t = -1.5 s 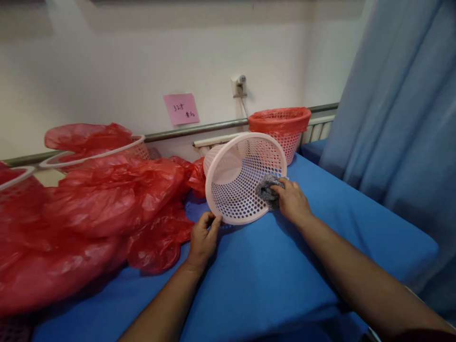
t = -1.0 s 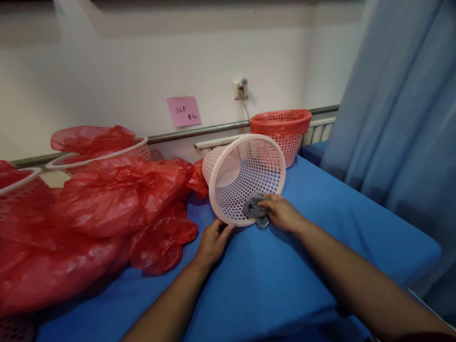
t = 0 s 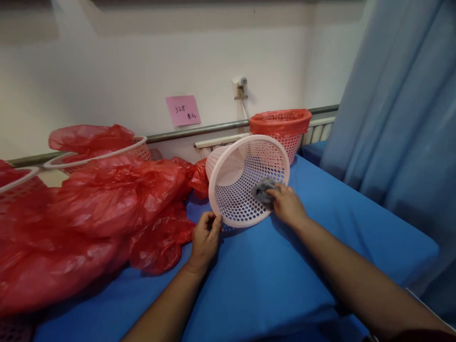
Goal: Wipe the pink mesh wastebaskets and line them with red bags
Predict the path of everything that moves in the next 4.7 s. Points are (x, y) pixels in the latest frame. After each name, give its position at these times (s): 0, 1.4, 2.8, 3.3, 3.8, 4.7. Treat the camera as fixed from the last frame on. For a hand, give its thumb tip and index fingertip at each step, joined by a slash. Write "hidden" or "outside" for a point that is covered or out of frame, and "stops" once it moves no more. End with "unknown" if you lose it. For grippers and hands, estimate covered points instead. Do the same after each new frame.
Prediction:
pink mesh wastebasket: (247, 179) (249, 176) (240, 188) (247, 183) (246, 185) (252, 179)
gray cleaning cloth: (264, 192) (197, 223) (247, 134) (249, 237) (300, 167) (199, 192)
left hand: (221, 217)/(220, 221) (219, 220)/(225, 214) (214, 217)/(216, 200) (218, 218)/(214, 200) (220, 216)/(219, 200) (219, 220)/(220, 209)
right hand: (276, 201)/(265, 192) (215, 229)/(203, 232) (256, 153)/(243, 131) (259, 240)/(253, 242) (302, 179)/(297, 170) (219, 197)/(209, 195)

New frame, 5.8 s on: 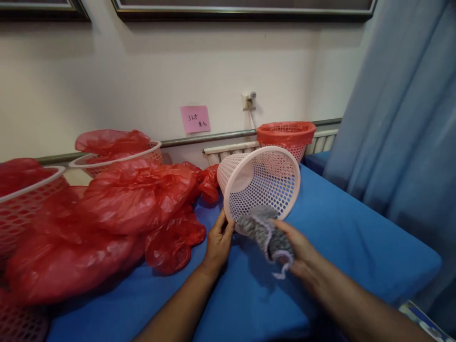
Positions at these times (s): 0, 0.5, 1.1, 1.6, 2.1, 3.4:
gray cleaning cloth: (265, 235) (304, 179) (237, 251) (297, 207) (224, 179) (265, 239)
left hand: (235, 220)/(233, 204) (234, 217)/(232, 202) (213, 213)/(230, 205) (234, 217)/(231, 202) (230, 217)/(232, 210) (237, 222)/(231, 203)
right hand: (260, 226)/(249, 231) (300, 178)/(301, 168) (248, 254)/(244, 253) (310, 212)/(300, 212) (243, 187)/(230, 186) (279, 239)/(266, 237)

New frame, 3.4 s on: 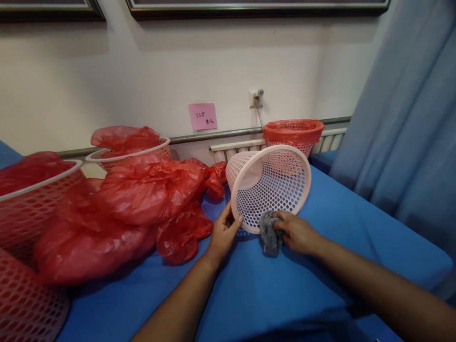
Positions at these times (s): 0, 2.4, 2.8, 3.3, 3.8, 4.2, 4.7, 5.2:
pink mesh wastebasket: (267, 185) (258, 163) stops
gray cleaning cloth: (270, 233) (293, 250) stops
red plastic bag: (216, 181) (218, 183) (234, 211) (256, 222) (268, 211) (255, 207) (258, 202) (250, 222)
left hand: (242, 216)/(237, 198) (231, 202)/(227, 189) (251, 255)/(263, 248) (214, 230)/(208, 212) (222, 221)/(221, 223) (217, 219)/(218, 224) (217, 217)/(218, 225) (214, 223)/(213, 216)
right hand: (283, 234)/(270, 232) (236, 222)/(233, 220) (247, 206)/(237, 212) unknown

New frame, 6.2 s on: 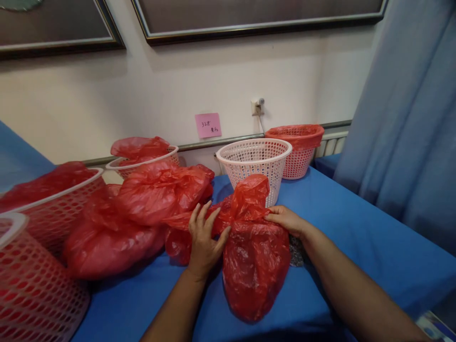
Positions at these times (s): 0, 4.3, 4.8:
red plastic bag: (252, 247) (231, 235) (236, 244)
left hand: (226, 227)/(221, 213) (173, 174)/(165, 181) unknown

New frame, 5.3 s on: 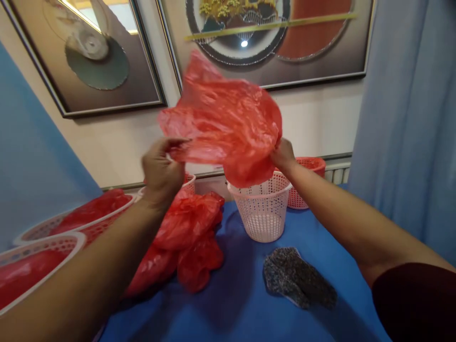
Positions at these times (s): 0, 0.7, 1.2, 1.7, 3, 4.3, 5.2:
pink mesh wastebasket: (261, 207) (261, 207) (261, 207) (261, 207) (260, 222) (259, 229) (260, 222)
red plastic bag: (228, 123) (256, 169) (253, 177) (256, 181) (257, 192) (258, 200) (257, 193)
left hand: (190, 150)/(190, 143) (237, 173)/(245, 169) (248, 191)/(257, 184) (245, 204)/(247, 205) (226, 218)/(229, 217) (235, 214)/(229, 197) (228, 205)/(224, 194)
right hand: (264, 144)/(262, 143) (280, 178)/(278, 175) (283, 185)/(270, 180) (295, 197)/(291, 193) (291, 199)/(288, 203) (298, 187)/(289, 180) (293, 204)/(283, 198)

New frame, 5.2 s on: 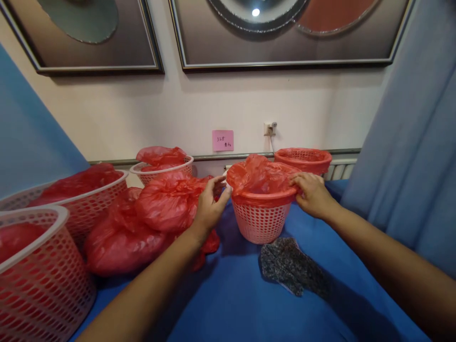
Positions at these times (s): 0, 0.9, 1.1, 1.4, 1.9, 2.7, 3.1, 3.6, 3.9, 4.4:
pink mesh wastebasket: (261, 211) (260, 213) (260, 213) (259, 212) (260, 211) (260, 210) (260, 210) (260, 207) (254, 203) (252, 202)
red plastic bag: (261, 181) (256, 181) (257, 181) (261, 180) (259, 181) (261, 180) (260, 182) (260, 180) (253, 174) (254, 174)
left hand: (229, 190)/(225, 179) (241, 205)/(237, 211) (226, 204)/(221, 205) (236, 187)/(233, 186) (221, 191)/(217, 186) (234, 192)/(223, 179) (231, 200)/(227, 200) (234, 192)/(230, 183) (241, 194)/(240, 185) (236, 182)/(240, 179)
right hand: (298, 196)/(288, 188) (257, 198)/(262, 201) (261, 199)/(265, 201) (261, 201)/(268, 203) (269, 202)/(275, 204) (266, 202)/(265, 184) (267, 203)/(266, 183) (286, 194)/(282, 187) (267, 197)/(261, 192) (266, 181)/(262, 184)

